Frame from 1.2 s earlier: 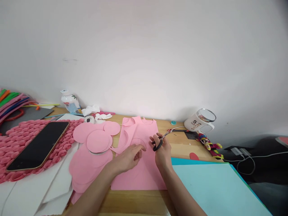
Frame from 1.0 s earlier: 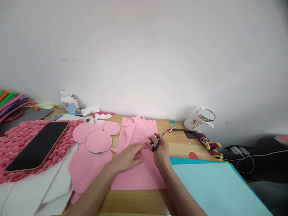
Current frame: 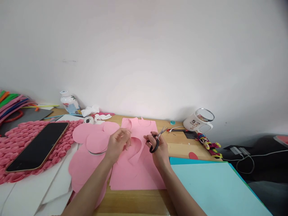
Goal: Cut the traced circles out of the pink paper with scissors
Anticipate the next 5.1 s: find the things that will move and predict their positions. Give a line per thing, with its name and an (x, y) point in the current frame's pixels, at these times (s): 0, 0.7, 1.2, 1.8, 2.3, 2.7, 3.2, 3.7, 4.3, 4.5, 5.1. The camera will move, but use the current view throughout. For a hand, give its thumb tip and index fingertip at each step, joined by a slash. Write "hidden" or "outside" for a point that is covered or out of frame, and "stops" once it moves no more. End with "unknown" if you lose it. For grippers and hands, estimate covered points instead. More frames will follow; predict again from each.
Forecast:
black-handled scissors: (157, 140) (148, 145) (158, 141) (142, 149) (144, 147) (146, 146) stops
pink paper piece with traced circle: (137, 133) (131, 125) (137, 128) (128, 122) (131, 126) (133, 127) stops
left hand: (131, 132)/(131, 136) (132, 135)/(127, 127) (136, 136)/(128, 141) (132, 135)/(120, 135) (137, 138)/(122, 149) (137, 139)/(122, 149) (139, 140)/(123, 150) stops
right hand: (149, 135)/(151, 133) (140, 143)/(140, 139) (148, 137)/(152, 135) (132, 154)/(134, 147) (134, 150)/(139, 148) (134, 151)/(140, 144) (136, 147)/(141, 146) (137, 147)/(143, 146) (137, 146)/(142, 146) stops

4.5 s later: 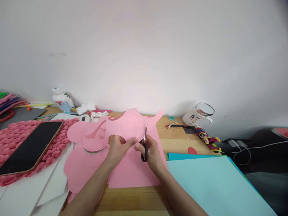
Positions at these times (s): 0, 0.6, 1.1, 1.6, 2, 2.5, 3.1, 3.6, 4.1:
left hand: (137, 139)/(120, 149) (137, 139)/(120, 149) (138, 139)/(119, 148) (137, 140)/(118, 149) (136, 139)/(118, 148) (137, 140)/(126, 156) (136, 140)/(126, 156) (135, 140)/(124, 155) (135, 140)/(123, 154)

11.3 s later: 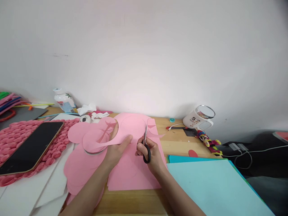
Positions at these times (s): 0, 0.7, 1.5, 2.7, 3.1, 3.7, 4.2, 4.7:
right hand: (138, 144)/(140, 149) (137, 145)/(140, 151) (137, 146)/(140, 152) (134, 147)/(135, 150) (134, 147)/(135, 145) (136, 145)/(137, 147) (136, 145)/(138, 149) (136, 145)/(139, 150)

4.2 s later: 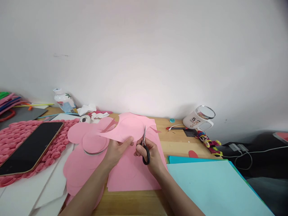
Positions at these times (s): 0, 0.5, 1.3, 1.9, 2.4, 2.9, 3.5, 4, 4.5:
left hand: (133, 138)/(131, 140) (133, 136)/(130, 138) (131, 135)/(130, 138) (131, 135)/(129, 136) (129, 133)/(125, 130) (133, 137)/(131, 138) (134, 139)/(132, 135) (134, 139)/(132, 138) (134, 138)/(132, 140)
right hand: (136, 146)/(138, 149) (136, 146)/(139, 151) (136, 147)/(140, 153) (136, 147)/(140, 154) (136, 147)/(139, 153) (132, 150)/(135, 150) (133, 149)/(137, 148) (134, 148)/(137, 149) (135, 147)/(138, 152)

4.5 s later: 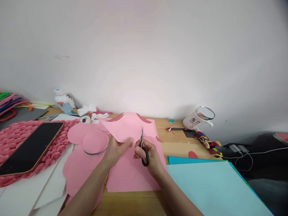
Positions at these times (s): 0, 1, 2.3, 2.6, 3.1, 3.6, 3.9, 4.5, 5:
left hand: (134, 138)/(132, 140) (133, 137)/(129, 136) (133, 139)/(131, 133) (134, 139)/(131, 134) (132, 139)/(129, 136) (134, 140)/(130, 129) (133, 140)/(129, 129) (134, 140)/(132, 137) (133, 139)/(130, 133)
right hand: (134, 148)/(138, 152) (135, 148)/(140, 154) (133, 150)/(136, 153) (133, 150)/(136, 153) (132, 151)/(135, 153) (132, 151)/(136, 152) (133, 150)/(137, 153) (136, 150)/(133, 146) (136, 152)/(132, 149)

